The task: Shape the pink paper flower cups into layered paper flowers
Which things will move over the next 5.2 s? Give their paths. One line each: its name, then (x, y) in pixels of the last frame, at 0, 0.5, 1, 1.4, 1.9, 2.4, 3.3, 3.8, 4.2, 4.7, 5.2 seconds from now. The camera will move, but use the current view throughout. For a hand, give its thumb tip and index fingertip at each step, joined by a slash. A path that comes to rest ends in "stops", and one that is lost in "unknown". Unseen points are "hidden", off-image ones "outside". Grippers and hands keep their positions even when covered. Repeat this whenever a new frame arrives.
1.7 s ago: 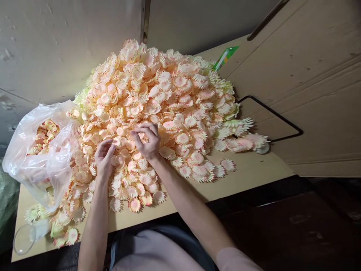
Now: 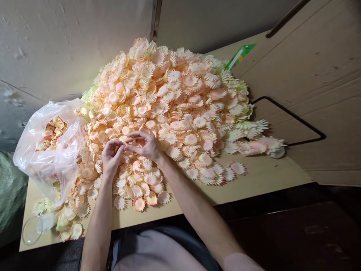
small stack of pink paper flower cups: (124, 143) (126, 141) (122, 146) (130, 147) (128, 146) (128, 148) (130, 141) (132, 144) (121, 143) (122, 143) (126, 139)
left hand: (124, 147)/(120, 145) (124, 147)/(124, 145) (124, 148)/(121, 146) (131, 149)/(126, 151) (128, 151)/(123, 152) (128, 152)/(122, 155) (130, 147)/(130, 147) (132, 149)/(131, 153) (122, 145)/(120, 142) (120, 145)/(120, 141) (123, 146)/(118, 141)
right hand: (126, 150)/(128, 137) (129, 142)/(129, 137) (142, 131)/(146, 124) (138, 134)/(137, 131) (137, 135)/(137, 134) (138, 135)/(137, 135) (132, 140)/(133, 135) (136, 139)/(131, 141) (143, 130)/(150, 126) (127, 147)/(128, 141) (131, 142)/(129, 139)

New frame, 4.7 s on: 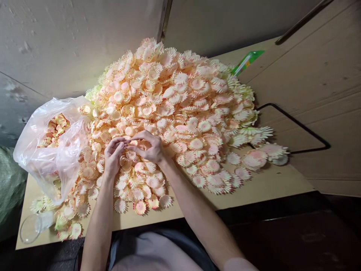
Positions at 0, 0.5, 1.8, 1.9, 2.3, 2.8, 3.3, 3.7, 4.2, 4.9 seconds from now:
small stack of pink paper flower cups: (126, 142) (129, 139) (131, 143) (130, 143) (132, 144) stops
left hand: (124, 144)/(123, 140) (127, 145)/(122, 140) (132, 150)/(129, 143) (131, 149)/(128, 145) (133, 151)/(129, 145) (134, 151)/(127, 146) (136, 153)/(128, 148) (134, 150)/(129, 145) stops

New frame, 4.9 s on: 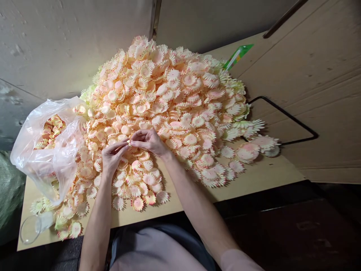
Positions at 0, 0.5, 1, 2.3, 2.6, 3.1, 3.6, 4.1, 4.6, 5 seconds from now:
left hand: (129, 148)/(127, 144) (129, 148)/(127, 144) (129, 148)/(127, 144) (129, 148)/(128, 147) (130, 148)/(129, 147) (125, 146)/(126, 145) (129, 149)/(128, 151) (124, 148)/(124, 151) (127, 148)/(127, 150) (118, 144)/(120, 148)
right hand: (131, 145)/(131, 140) (131, 145)/(131, 140) (131, 145)/(131, 140) (130, 147)/(132, 141) (130, 147)/(133, 141) (132, 146)/(133, 142) (130, 150)/(131, 147) (127, 147)/(131, 142) (129, 149)/(132, 143) (136, 146)/(144, 138)

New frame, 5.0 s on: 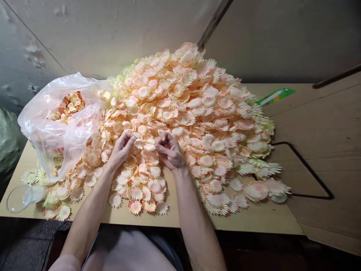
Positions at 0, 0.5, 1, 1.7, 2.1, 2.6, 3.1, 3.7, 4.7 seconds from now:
small stack of pink paper flower cups: (141, 142) (144, 146) (146, 146) (149, 151) (147, 145) (145, 140) (144, 136) (143, 141) (140, 139)
left hand: (137, 137)/(134, 142) (138, 138)/(136, 143) (143, 144)/(140, 143) (145, 144)/(141, 148) (138, 143)/(141, 142) (144, 144)/(142, 144) (141, 139)/(141, 140) (149, 150)/(143, 140) (138, 140)/(135, 140)
right hand: (155, 145)/(163, 140) (153, 150)/(160, 147) (150, 148)/(154, 145) (160, 157)/(168, 153) (156, 144)/(157, 141) (144, 141)/(146, 134) (150, 134)/(151, 132) (143, 140)/(144, 133) (142, 144)/(146, 134)

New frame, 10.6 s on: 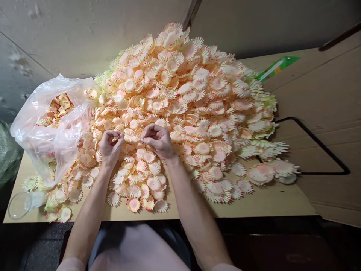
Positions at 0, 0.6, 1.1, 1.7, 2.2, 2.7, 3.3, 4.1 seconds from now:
small stack of pink paper flower cups: (120, 138) (127, 136) (127, 135) (122, 137) (127, 135) (121, 137) hidden hidden
left hand: (123, 135)/(115, 138) (129, 139)/(120, 138) (127, 138)/(122, 138) (135, 141)/(123, 137) (134, 140)/(124, 135) (125, 139)/(119, 136) (120, 134)/(113, 132) (121, 136)/(113, 127)
right hand: (143, 140)/(146, 136) (132, 138)/(136, 134) (148, 126)/(154, 126) (148, 126)/(151, 127) (143, 128)/(148, 128) (162, 119)/(169, 123) (152, 177)/(150, 180) (154, 179)/(158, 183)

